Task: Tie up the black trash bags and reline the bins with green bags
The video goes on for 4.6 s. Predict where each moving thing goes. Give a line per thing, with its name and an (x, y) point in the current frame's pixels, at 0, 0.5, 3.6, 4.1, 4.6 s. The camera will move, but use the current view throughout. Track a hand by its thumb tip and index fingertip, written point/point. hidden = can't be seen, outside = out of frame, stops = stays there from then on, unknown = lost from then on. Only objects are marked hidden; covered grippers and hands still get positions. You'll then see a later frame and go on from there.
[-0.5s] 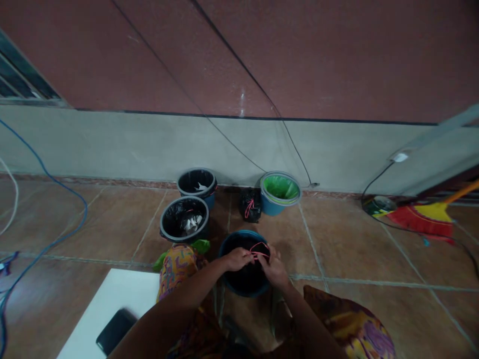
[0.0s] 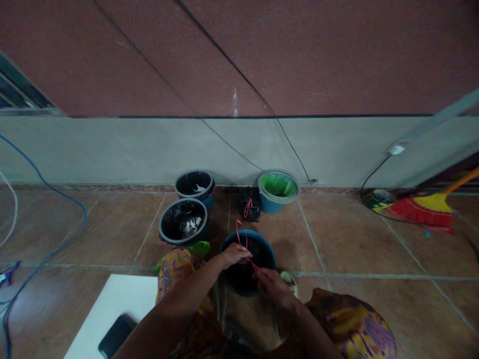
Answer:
right hand: (255, 272)/(252, 283) (254, 254)/(249, 255) (254, 254)/(250, 258) (256, 260)/(252, 263) (249, 246)/(242, 249)

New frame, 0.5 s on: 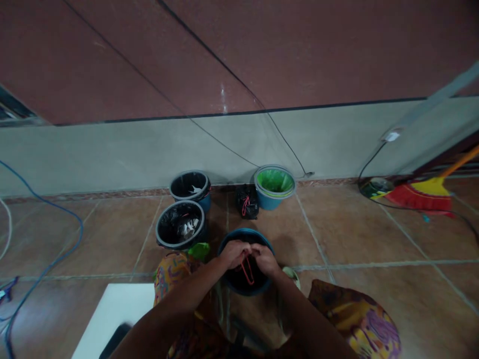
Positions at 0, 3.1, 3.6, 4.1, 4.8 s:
right hand: (253, 254)/(248, 255) (253, 253)/(249, 257) (255, 259)/(252, 262) (247, 246)/(240, 249) unknown

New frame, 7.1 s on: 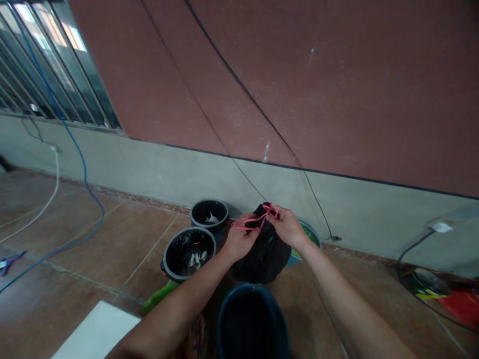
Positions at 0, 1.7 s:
black trash bag with red drawstring: (261, 247) (239, 232)
blue plastic bin: (252, 323) (249, 338)
right hand: (265, 214)/(260, 213) (281, 306)/(279, 301)

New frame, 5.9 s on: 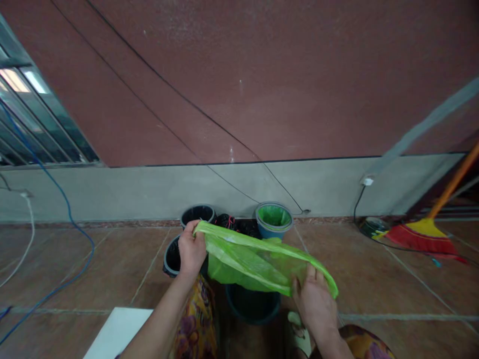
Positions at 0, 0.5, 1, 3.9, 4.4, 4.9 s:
green trash bag: (258, 262) (260, 305) (279, 288) hidden (253, 286) (254, 288)
left hand: (199, 236)/(204, 227) (223, 267)/(230, 261) (222, 268)/(229, 261) unknown

